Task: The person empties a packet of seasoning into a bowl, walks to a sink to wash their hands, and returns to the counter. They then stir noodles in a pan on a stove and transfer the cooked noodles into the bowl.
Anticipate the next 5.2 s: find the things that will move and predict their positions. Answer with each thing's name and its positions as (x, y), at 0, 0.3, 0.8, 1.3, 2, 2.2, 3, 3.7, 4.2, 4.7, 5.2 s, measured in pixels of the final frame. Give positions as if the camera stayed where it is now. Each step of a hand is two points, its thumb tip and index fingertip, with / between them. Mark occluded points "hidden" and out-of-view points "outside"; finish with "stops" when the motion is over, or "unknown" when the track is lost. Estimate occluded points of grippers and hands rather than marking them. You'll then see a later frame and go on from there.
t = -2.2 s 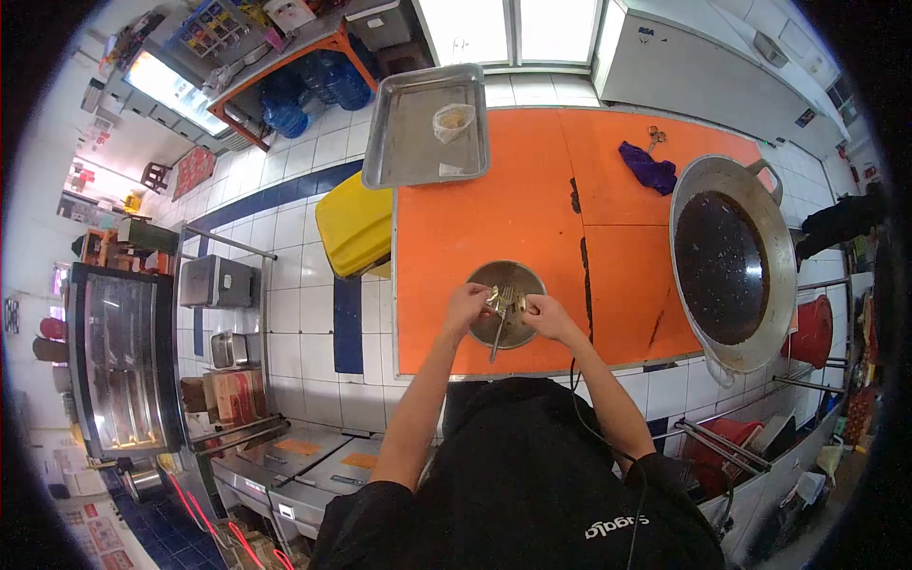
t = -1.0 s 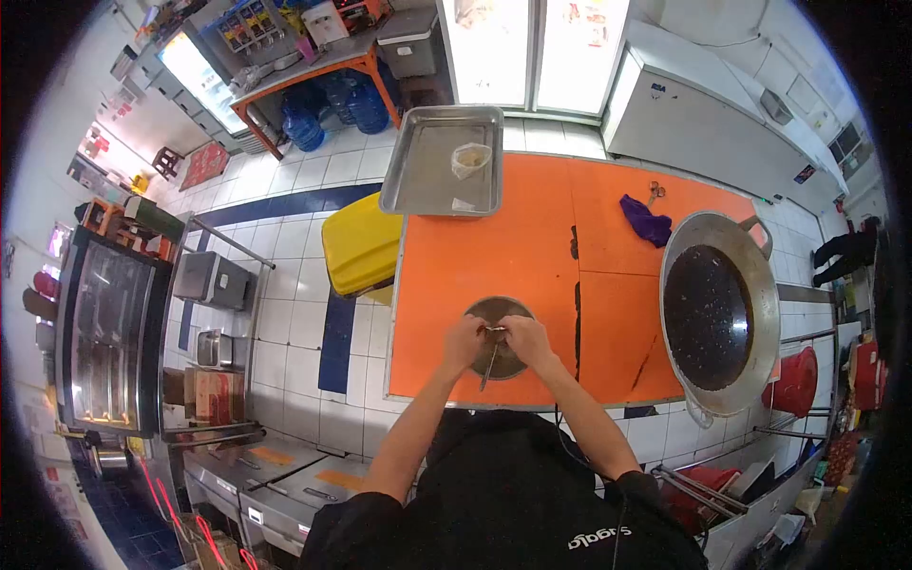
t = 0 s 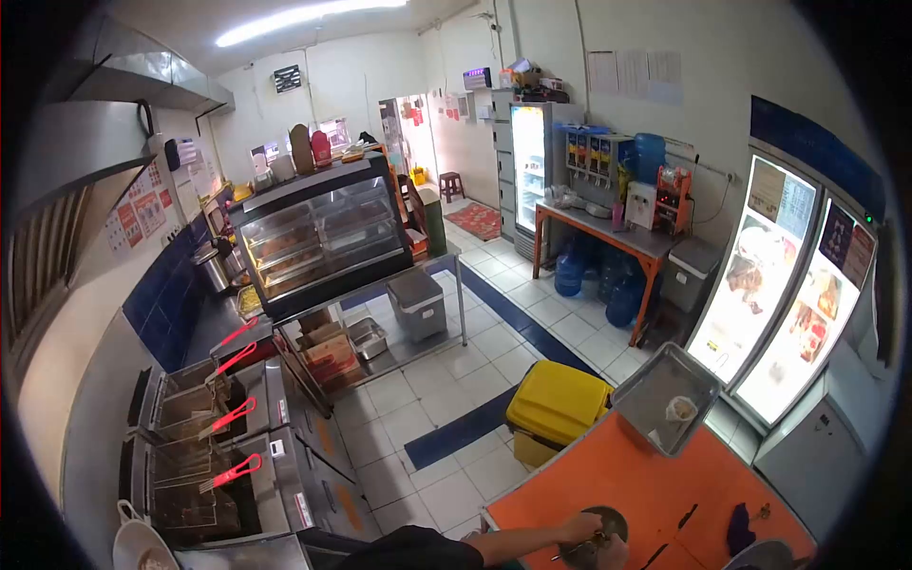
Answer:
small clear oil sachet: (600, 539) (600, 540) (597, 542) (602, 547) (597, 542) hidden hidden (497, 381) hidden hidden hidden
left hand: (593, 530)/(592, 529) (591, 532)/(591, 530) (588, 535)/(589, 534) (596, 530)/(610, 520) (393, 385)/(393, 387) (415, 378)/(417, 379) (395, 343)/(398, 350) (498, 280)/(498, 283) (503, 272)/(502, 274) (512, 287)/(513, 290) (501, 372)/(501, 379)
right hand: (608, 539)/(607, 538) (606, 540)/(604, 541) (603, 542)/(601, 540) (603, 538)/(606, 540) (601, 527)/(598, 522) (582, 485)/(579, 480) (535, 318)/(531, 314) (499, 384)/(496, 381) (542, 390)/(537, 387) (453, 385)/(445, 385) (389, 385)/(381, 387)

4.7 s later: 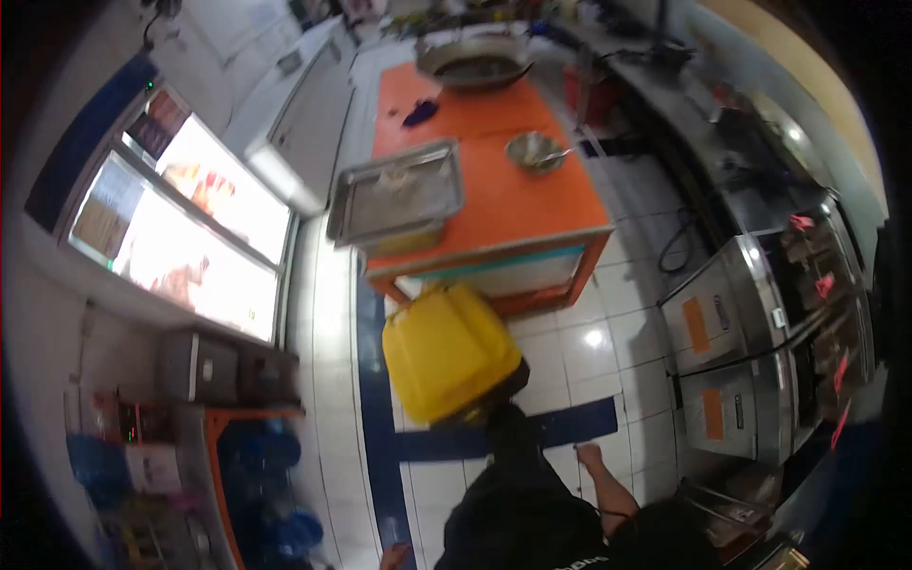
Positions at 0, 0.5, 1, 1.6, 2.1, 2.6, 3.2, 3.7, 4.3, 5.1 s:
steel mixing bowl with utensil: (534, 151) (534, 151) (534, 151) (543, 140) (585, 69) (557, 31) (558, 16) (568, 17) stops
seasoning powder sachet: hidden hidden hidden hidden (579, 28) (579, 28) (579, 28) (582, 26) (558, 6) (565, 9)
left hand: (407, 541)/(405, 540) (540, 375)/(542, 367) (615, 191)/(604, 186) (552, 137)/(540, 142) (591, 73)/(590, 74) (558, 33)/(555, 32) (556, 15)/(558, 17) (559, 13)/(560, 15) outside (562, 2)/(564, 2)
right hand: (570, 442)/(578, 449) (650, 457)/(656, 461) (693, 284)/(693, 283) (646, 131)/(645, 135) (634, 86)/(634, 92) (592, 44)/(593, 47) (567, 22)/(568, 24) (575, 20)/(577, 20) (561, 0)/(563, 0) (563, 2)/(565, 4)

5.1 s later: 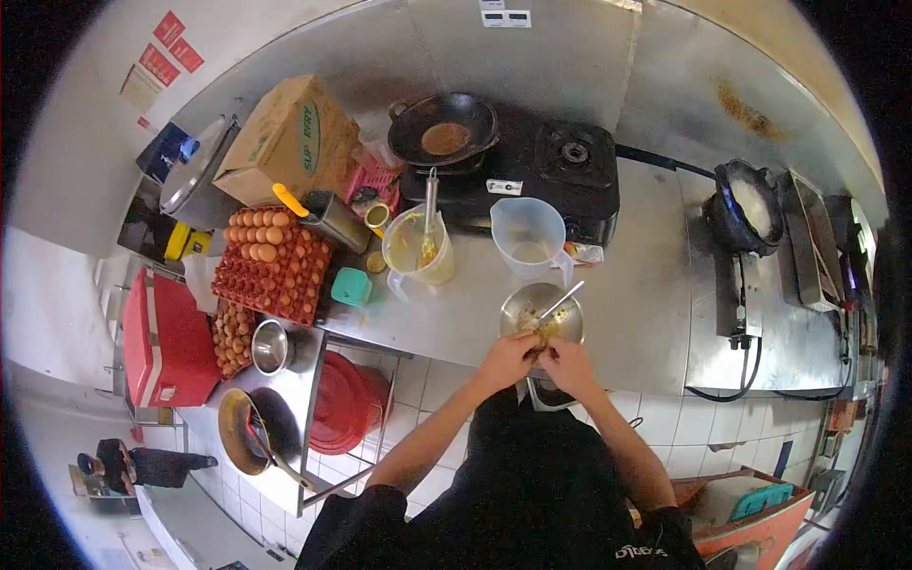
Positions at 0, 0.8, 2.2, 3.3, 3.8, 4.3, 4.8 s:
seasoning powder sachet: (540, 346) (537, 352) (540, 313) (541, 324) (531, 323) stops
left hand: (538, 352)/(538, 344) (536, 333)/(537, 332) (527, 319)/(533, 323) (542, 336)/(545, 328) (537, 330)/(534, 326) (540, 327)/(538, 321) (539, 308)/(537, 311)
right hand: (542, 349)/(548, 346) (553, 323)/(556, 322) (558, 325)/(555, 326) (548, 325)/(553, 327) (609, 278)/(609, 277) (601, 254)/(609, 259) (550, 335)/(550, 340)

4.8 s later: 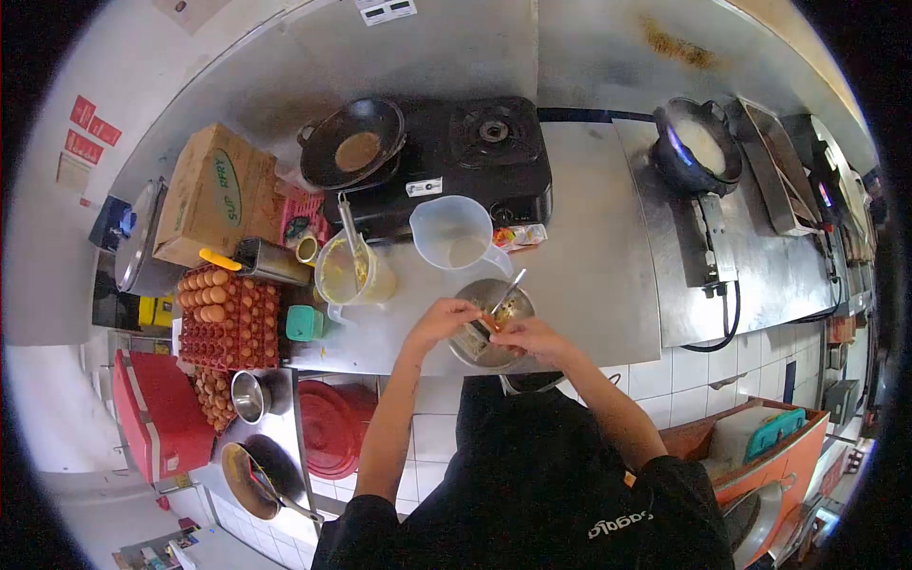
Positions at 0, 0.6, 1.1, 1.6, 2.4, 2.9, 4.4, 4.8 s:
left hand: (478, 311)/(479, 314) (486, 320)/(475, 319) (479, 306)/(472, 308) (473, 321)/(462, 302) (481, 337)/(481, 328) (474, 338)/(471, 329) (466, 308)/(468, 310) (476, 330)/(475, 324)
right hand: (496, 338)/(498, 341) (494, 324)/(503, 339) (498, 325)/(502, 331) (514, 319)/(519, 308) (492, 341)/(493, 328) (477, 324)/(486, 324) (518, 309)/(518, 302) (503, 316)/(502, 315)

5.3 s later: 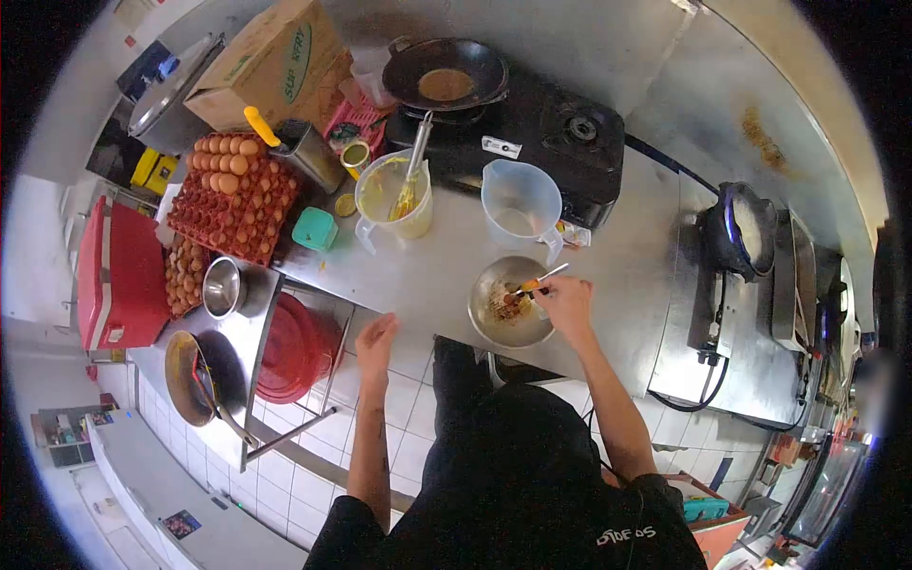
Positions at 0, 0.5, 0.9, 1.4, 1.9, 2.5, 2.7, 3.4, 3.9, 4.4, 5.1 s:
seasoning powder sachet: (529, 289) (527, 294) (546, 294) (590, 246) (560, 234) (569, 237) (573, 238) (586, 243) (620, 342) (620, 336) (622, 348)
orange and white noodle wrapper: (574, 234) (574, 234) (574, 234) (574, 234) (574, 234) (574, 234) (574, 234) (570, 242) (604, 334) (597, 344) (610, 352)
left hand: (394, 320)/(392, 313) (404, 332)/(401, 327) (395, 336)/(390, 330) (371, 338)/(371, 336) (362, 366)/(360, 360) (478, 299)/(480, 289) (457, 287)/(461, 277) (337, 312)/(342, 304) (590, 367)/(611, 348) (598, 336)/(611, 307) (618, 328)/(617, 322)
right hand: (537, 291)/(541, 281) (541, 299)/(547, 291) (562, 299)/(560, 297) (601, 249)/(597, 250) (580, 236)/(580, 237) (596, 251)/(601, 252) (581, 247)/(584, 238) (582, 262)/(577, 252) (596, 364)/(606, 350) (626, 354)/(638, 358) (617, 371)/(619, 371)

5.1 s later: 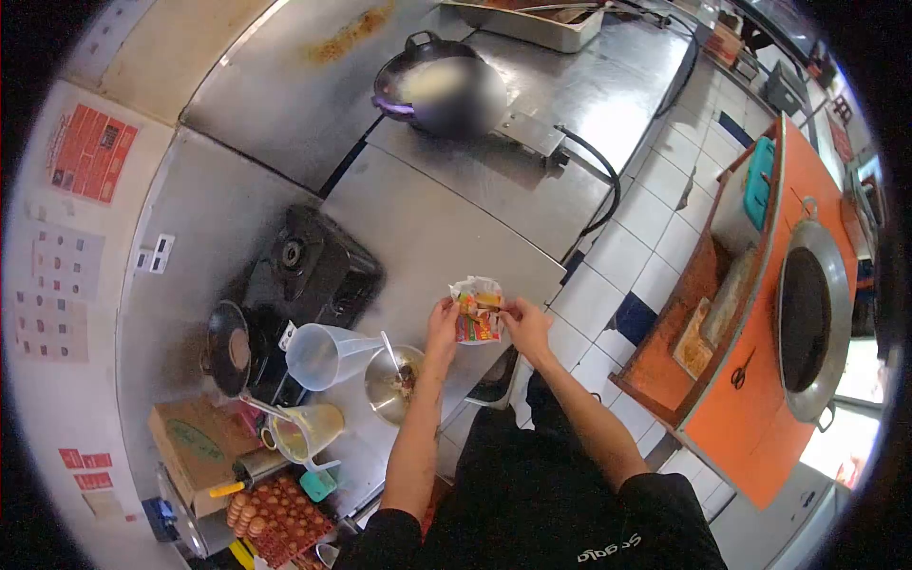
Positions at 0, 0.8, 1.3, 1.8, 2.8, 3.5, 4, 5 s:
yellow trash bin lid: hidden hidden hidden hidden (834, 210) (834, 210) (834, 210) (830, 183)
seasoning powder sachet: (484, 296) (560, 456) (652, 562) outside hidden hidden hidden hidden
orange and white noodle wrapper: (476, 318) (544, 460) (636, 557) (703, 569) hidden hidden hidden hidden
left hand: (458, 298)/(458, 292) (552, 448)/(559, 442) (658, 563)/(664, 553) (723, 568)/(724, 563) (787, 474)/(785, 463) (833, 387)/(828, 382) (849, 324)/(844, 316) (857, 198)/(856, 194)
right hand: (506, 310)/(509, 306) (602, 509)/(625, 506) outside outside unknown

